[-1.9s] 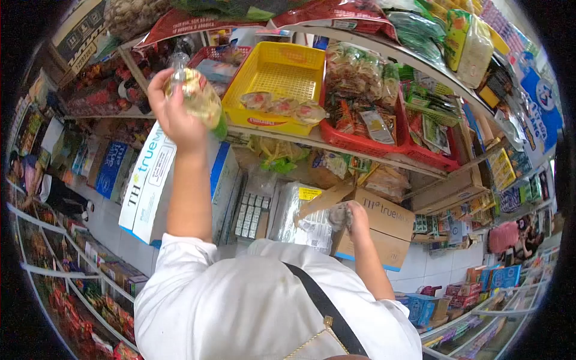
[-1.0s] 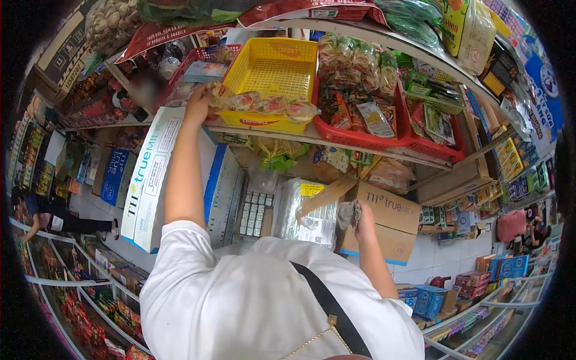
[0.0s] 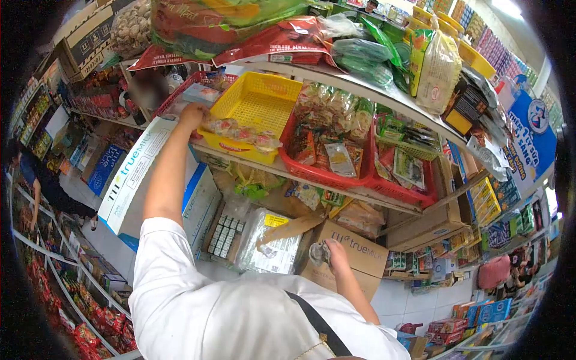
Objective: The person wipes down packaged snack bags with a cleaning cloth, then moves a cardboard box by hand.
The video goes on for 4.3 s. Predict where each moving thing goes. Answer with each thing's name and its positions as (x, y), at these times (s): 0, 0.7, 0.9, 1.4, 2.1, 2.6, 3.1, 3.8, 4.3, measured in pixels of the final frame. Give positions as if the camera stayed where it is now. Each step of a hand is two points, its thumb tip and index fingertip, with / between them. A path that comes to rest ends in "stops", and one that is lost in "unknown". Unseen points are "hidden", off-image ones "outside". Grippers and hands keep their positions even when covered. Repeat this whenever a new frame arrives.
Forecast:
grey cleaning cloth: (320, 253) (326, 259) (342, 268) (352, 271) (342, 243) (358, 239) (361, 250) (346, 237) (346, 226)
green and cream mayonnaise pack: hidden hidden hidden hidden (334, 219) (348, 243) (358, 237) (347, 207) (328, 216)
left hand: (203, 112)/(208, 108) (315, 112)/(317, 105) (315, 106)/(316, 100) (332, 83)/(327, 77) (337, 234)/(329, 230) (345, 251)/(345, 246) (362, 249)/(371, 229) (339, 230)/(337, 214) (319, 245)/(317, 215)
right hand: (328, 240)/(323, 242) (335, 245)/(330, 246) (353, 257)/(348, 257) (364, 261)/(358, 261) (330, 242)/(351, 226) (358, 244)/(368, 225) (342, 253)/(358, 232) (339, 238)/(358, 219) (359, 218)/(355, 208)

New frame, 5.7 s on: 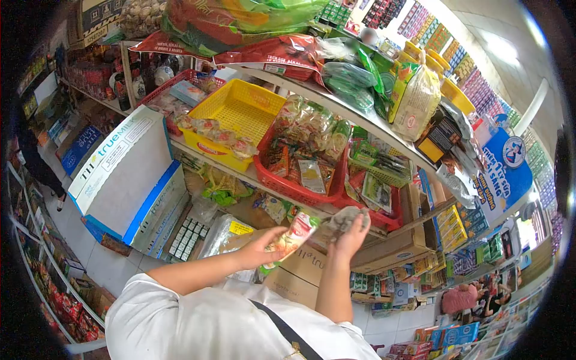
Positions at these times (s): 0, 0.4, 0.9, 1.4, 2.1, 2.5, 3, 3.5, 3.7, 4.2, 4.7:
grey cleaning cloth: (342, 221) (297, 239) (342, 232) (279, 269) (307, 273) (340, 228) (352, 193) (361, 160) (356, 201) (319, 217) (268, 236)
green and cream mayonnaise pack: (291, 239) (286, 230) (293, 239) (272, 206) (309, 179) stops
green and cream mayonnaise pack: (337, 142) (337, 142) (337, 142) (337, 142) (337, 142) (337, 142) (338, 137) (339, 144) (329, 173) (296, 236) (276, 222)
left hand: (287, 256)/(287, 230) (282, 253)/(280, 236) (280, 253)/(281, 238) (276, 226)/(271, 210) (303, 190)/(302, 179) (265, 227)/(269, 220) (204, 221)/(207, 218) (223, 216)/(224, 207) (238, 215)/(241, 199) (274, 258)/(285, 242) (268, 244)/(266, 229)
right hand: (358, 215)/(360, 208) (292, 235)/(299, 224) (357, 225)/(354, 222) (278, 255)/(277, 245) (317, 256)/(311, 254) (349, 213)/(349, 202) (331, 156)/(342, 155) (375, 143)/(368, 139) (374, 179)/(364, 171) (335, 206)/(321, 201) (276, 229)/(278, 224)

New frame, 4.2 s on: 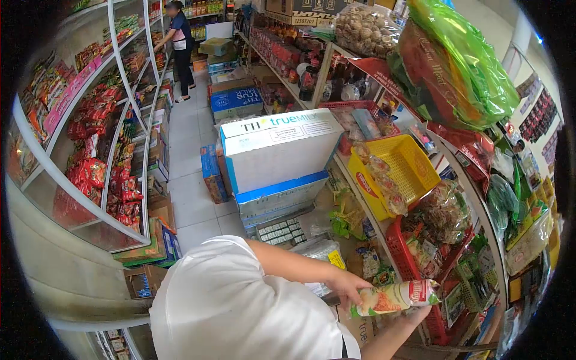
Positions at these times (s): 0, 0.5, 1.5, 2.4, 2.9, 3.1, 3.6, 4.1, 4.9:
grey cleaning cloth: (413, 295) (373, 284) hidden hidden (411, 301) (383, 290) (388, 285) hidden hidden
green and cream mayonnaise pack: (394, 298) (384, 278) (382, 283) (378, 296) (385, 289) (399, 272) (399, 251) (419, 287) (405, 300)
left hand: (363, 302)/(376, 297) (364, 290)/(368, 278) (346, 293)/(363, 285) (355, 304)/(364, 293) (360, 300)/(376, 279) (368, 284)/(376, 268) (373, 276)/(381, 251) (394, 290)/(418, 272) (379, 303)/(397, 288)
right hand: (433, 294)/(426, 283) (383, 283)/(387, 281) (351, 292)/(357, 288) (411, 300)/(417, 300) (408, 297)/(419, 296) (368, 292)/(378, 287) (397, 287)/(403, 280) (418, 297)/(410, 281) (424, 299)/(420, 281)

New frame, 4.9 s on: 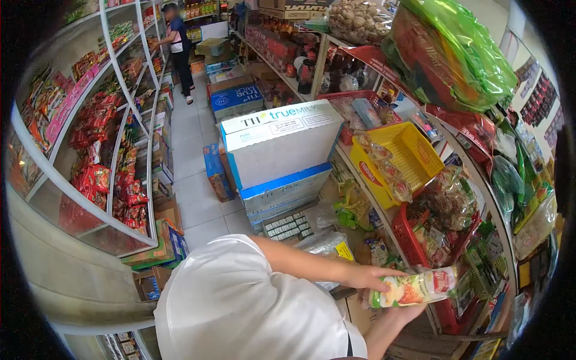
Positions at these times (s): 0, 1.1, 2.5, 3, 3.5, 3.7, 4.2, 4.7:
grey cleaning cloth: hidden (377, 275) hidden (364, 289) (376, 298) (373, 306) (373, 317) (424, 279)
green and cream mayonnaise pack: (413, 288) (352, 284) (360, 274) (384, 278) (393, 242) (426, 185) (403, 193) (411, 185)
left hand: (387, 292)/(405, 277) (366, 289)/(368, 297) (349, 253)/(349, 265) (375, 294)/(401, 261) (377, 223)/(388, 220) (390, 183)/(403, 180) (413, 192)/(409, 189) (422, 183)/(421, 175)
right hand: (433, 287)/(428, 269) (386, 273)/(382, 266) (357, 277)/(362, 263) (381, 286)/(392, 270) (382, 291)/(394, 281) (379, 297)/(388, 289) (383, 307)/(391, 301) (433, 260)/(441, 251)

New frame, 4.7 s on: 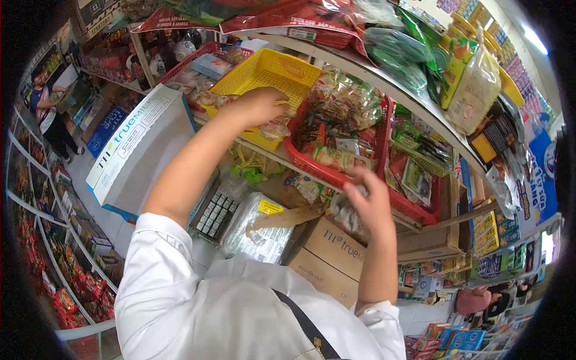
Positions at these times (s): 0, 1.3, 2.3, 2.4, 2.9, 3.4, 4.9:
grey cleaning cloth: (348, 212) hidden (334, 242) (326, 237) (343, 231) (355, 227) (274, 235)
green and cream mayonnaise pack: hidden (342, 197) (315, 223) (313, 213) (324, 220) (325, 227) (288, 212)
left hand: (286, 108)/(283, 99) (275, 236)/(269, 193) (294, 265)/(295, 219) (293, 260)/(291, 214) (292, 273)/(303, 224) (297, 267)/(309, 225) (268, 220)/(285, 214)
right hand: (346, 187)/(352, 171) (388, 198)/(391, 184) (336, 232)/(344, 227) (325, 235)/(333, 228) (345, 223)/(354, 213) (355, 222)/(362, 213) (278, 243)/(272, 231)

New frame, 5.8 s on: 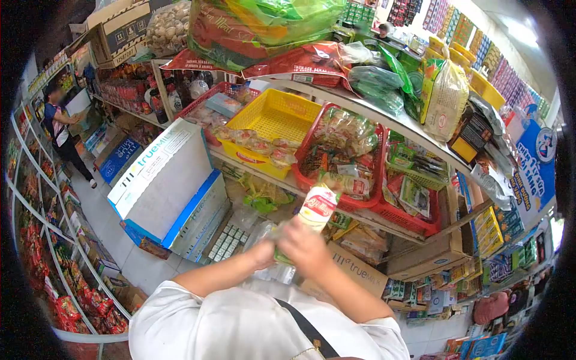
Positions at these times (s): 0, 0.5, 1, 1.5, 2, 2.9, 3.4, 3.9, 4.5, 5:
grey cleaning cloth: (277, 238) (264, 243) (262, 243) hidden hidden (274, 135) (293, 132) (324, 140) (357, 149) (375, 207)
green and cream mayonnaise pack: (308, 220) (299, 215) (296, 220) (279, 239) (214, 166) (272, 134) stops
green and cream mayonnaise pack: hidden hidden hidden hidden hidden hidden hidden (341, 126) (344, 140) (354, 183)
left hand: (288, 228)/(304, 232) (288, 227)/(305, 232) (277, 226)/(297, 231) (257, 226)/(284, 250) (167, 197)/(201, 190) (156, 204)/(180, 202) (171, 199)/(194, 197) (176, 190)/(198, 188) (202, 212)/(223, 208) (283, 236)/(280, 210)
right hand: (289, 251)/(284, 240) (282, 264)/(272, 257) (279, 263)/(271, 255) (320, 221)/(311, 200) (249, 142)/(240, 134) (266, 125)/(274, 119) (282, 113)/(283, 113) (335, 132)/(338, 127) (364, 130)/(365, 128) (388, 171)/(380, 169)

